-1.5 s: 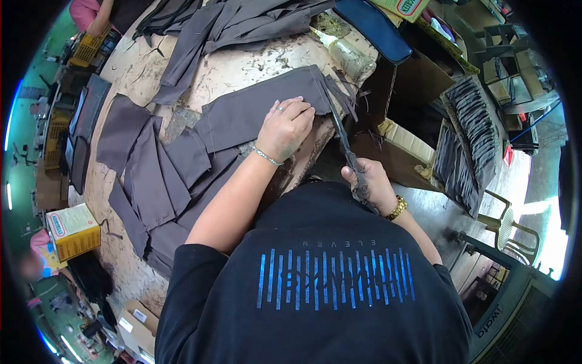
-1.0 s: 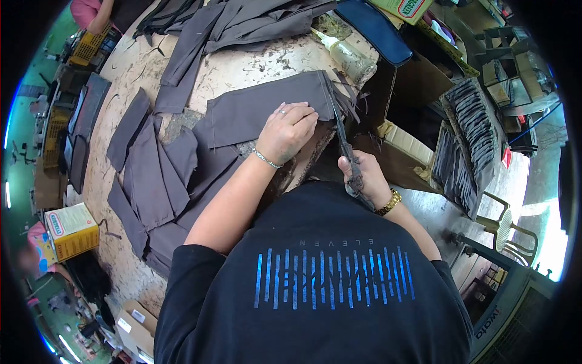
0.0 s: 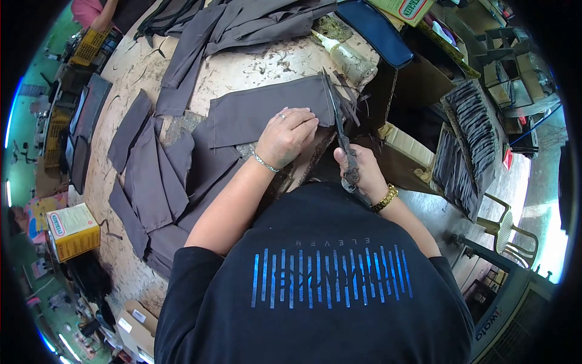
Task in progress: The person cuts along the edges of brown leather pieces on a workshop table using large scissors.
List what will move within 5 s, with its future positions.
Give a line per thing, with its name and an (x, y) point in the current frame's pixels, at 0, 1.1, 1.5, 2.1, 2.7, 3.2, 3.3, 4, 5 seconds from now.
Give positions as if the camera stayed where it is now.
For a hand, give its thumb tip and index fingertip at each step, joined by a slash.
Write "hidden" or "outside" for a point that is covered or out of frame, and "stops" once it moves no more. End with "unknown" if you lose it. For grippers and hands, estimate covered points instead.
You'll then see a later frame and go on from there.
large metal scissors: (342, 138) (344, 133) (351, 143) (359, 163) (350, 155) (350, 156) (350, 155) (344, 148) (343, 141)
brown leather piece: (268, 112) (253, 77) (239, 105) (256, 112) (258, 111) (256, 113) (257, 111) (260, 111) (267, 121)
left hand: (312, 125)/(316, 121) (271, 94)/(275, 58) (268, 115)/(268, 105) (283, 120)/(293, 101) (284, 120)/(295, 102) (284, 120)/(295, 102) (285, 120)/(296, 102) (287, 125)/(301, 106) (290, 139)/(307, 118)
right hand: (334, 150)/(341, 164) (339, 155)/(353, 167) (354, 162)/(358, 175) (367, 191)/(368, 197) (353, 177)/(356, 186) (348, 180)/(358, 188) (348, 180)/(358, 189) (342, 168)/(353, 182) (340, 159)/(348, 170)

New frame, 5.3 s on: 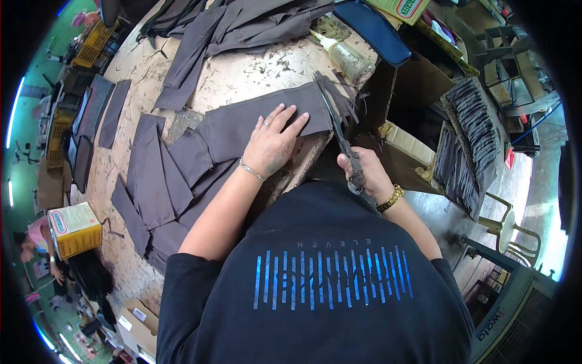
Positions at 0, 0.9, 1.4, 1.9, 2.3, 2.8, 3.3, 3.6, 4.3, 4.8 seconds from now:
large metal scissors: (341, 138) (342, 138) (344, 143) (345, 141) (348, 147) (344, 153) (340, 149) (339, 148) (338, 143) (336, 136)
brown leather piece: (267, 121) (166, 188) stops
brown leather piece: (184, 66) (184, 66) (186, 68) (256, 101) (242, 99) (251, 103) (253, 105) (254, 106) (258, 104) (261, 109)
left hand: (292, 136)/(306, 116) (123, 199)/(107, 200) (193, 85)/(189, 83) (224, 122)/(225, 120) (273, 119)/(270, 100) (296, 106)/(295, 102) unknown
right hand: (336, 156)/(347, 169) (340, 159)/(349, 171) (338, 168)/(353, 174) (341, 165)/(356, 175) (350, 172)/(359, 181) (349, 176)/(351, 186) (341, 167)/(345, 181) (335, 169)/(345, 182) (333, 164)/(346, 177) (333, 153)/(342, 168)

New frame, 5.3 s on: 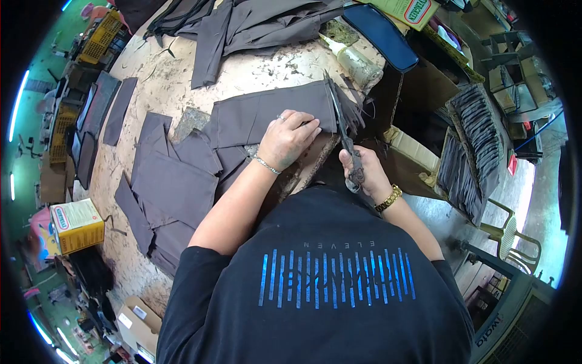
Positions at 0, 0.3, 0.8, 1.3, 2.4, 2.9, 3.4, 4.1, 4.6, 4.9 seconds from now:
large metal scissors: (345, 136) (346, 137) (348, 140) (357, 151) (349, 148) (348, 139) (349, 133) (346, 128) (353, 134) (356, 134)
brown leather piece: (273, 115) (272, 115) (265, 91) (268, 94) (270, 95) (272, 95) (275, 99) (277, 105) stops
left hand: (315, 129)/(317, 123) (314, 124)/(314, 118) (196, 142)/(185, 140) (301, 114)/(296, 87) (301, 111)/(309, 101) (302, 113)/(311, 103) (303, 118)/(314, 108) (303, 127)/(315, 117) (291, 89)/(284, 76) (290, 80)/(280, 75)
right hand: (339, 151)/(346, 167) (338, 153)/(345, 167) (345, 155)/(350, 169) (358, 175)/(362, 185) (343, 165)/(355, 179) (341, 151)/(349, 167) (341, 142)/(348, 159) (340, 137)/(344, 153) (351, 147)/(354, 163) (351, 150)/(353, 165)

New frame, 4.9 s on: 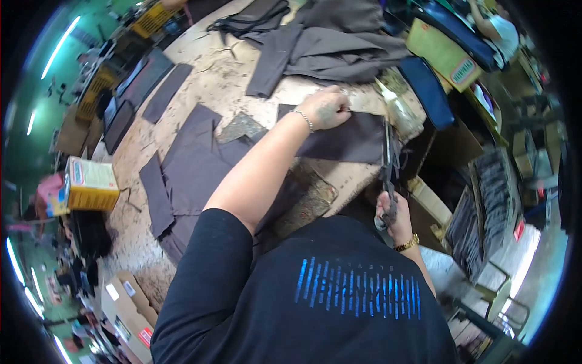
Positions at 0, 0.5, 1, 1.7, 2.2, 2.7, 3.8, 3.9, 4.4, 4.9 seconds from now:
large metal scissors: (389, 177) (389, 178) (387, 182) (438, 219) (424, 212) (396, 205) (393, 208) (393, 206) (395, 205) (389, 192)
brown leather piece: (332, 135) (208, 183) stops
brown leather piece: (272, 60) (272, 60) (272, 60) (272, 60) (272, 60) (310, 60) (315, 128) (320, 129) stops
left hand: (344, 115)/(337, 109) (193, 171)/(181, 171) (221, 115)/(224, 110) (386, 153)/(393, 147) (314, 87)/(313, 79) (319, 91)/(315, 86) (355, 141)/(356, 136) (360, 144)/(362, 138) (364, 142)/(365, 137) (369, 148)/(368, 140)
right hand: (383, 191)/(380, 205) (382, 194)/(381, 205) (379, 198)/(380, 207) (430, 253)/(421, 246) (420, 248)/(411, 241) (391, 241)/(395, 238) (394, 235)/(393, 239) (395, 233)/(393, 237) (397, 231)/(394, 239) (387, 206)/(385, 219)

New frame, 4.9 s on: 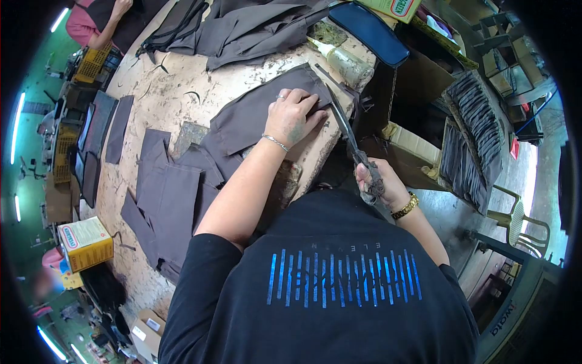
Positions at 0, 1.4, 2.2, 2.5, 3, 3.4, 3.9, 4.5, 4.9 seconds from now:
large metal scissors: (356, 150) (354, 150) (351, 145) (349, 138) (349, 140) (350, 141) (349, 143) (363, 170) (354, 160)
brown leather piece: (267, 108) (275, 109) (275, 110) (276, 113) (276, 113) (290, 87) (248, 127) (260, 112) (264, 112)
left hand: (319, 111)/(316, 102) (320, 115)/(324, 109) (321, 119)/(325, 114) (323, 127)/(326, 120) (322, 128)/(325, 122) (268, 92)/(269, 91) (205, 165)/(174, 155) (302, 119)/(303, 104) (305, 117)/(309, 109)
right hand: (357, 166)/(362, 179) (351, 166)/(360, 181) (348, 158)/(355, 174) (347, 147)/(353, 165) (341, 152)/(351, 168) (346, 155)/(351, 169) (338, 165)/(357, 171) (366, 197)/(377, 202) (354, 176)/(360, 187)

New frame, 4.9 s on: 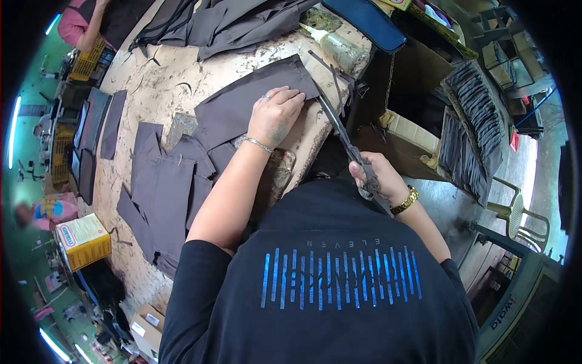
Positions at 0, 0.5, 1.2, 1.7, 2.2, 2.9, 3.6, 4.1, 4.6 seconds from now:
large metal scissors: (349, 147) (345, 144) (340, 136) (338, 130) (338, 132) (348, 131) (359, 140) stops
brown leather piece: (256, 100) (254, 101) (256, 99) (261, 97) (262, 100) (262, 109) (168, 155) (154, 177) (154, 177)
brown leather piece: hidden hidden hidden hidden hidden hidden (192, 28) (190, 32) (170, 39)
left hand: (298, 104)/(302, 96) (299, 103)/(302, 96) (301, 108)/(306, 100) (302, 107)/(306, 100) (304, 110)/(308, 103) (295, 105)/(292, 86) (139, 149)/(134, 159) (185, 43)/(177, 46) (154, 55)/(155, 54)
right hand: (349, 164)/(356, 175) (345, 161)/(350, 175) (336, 151)/(347, 167) (334, 147)/(345, 161) (330, 145)/(344, 160) (345, 146)/(354, 161) (355, 172)/(371, 174) (355, 173)/(377, 173) (358, 175)/(378, 173)

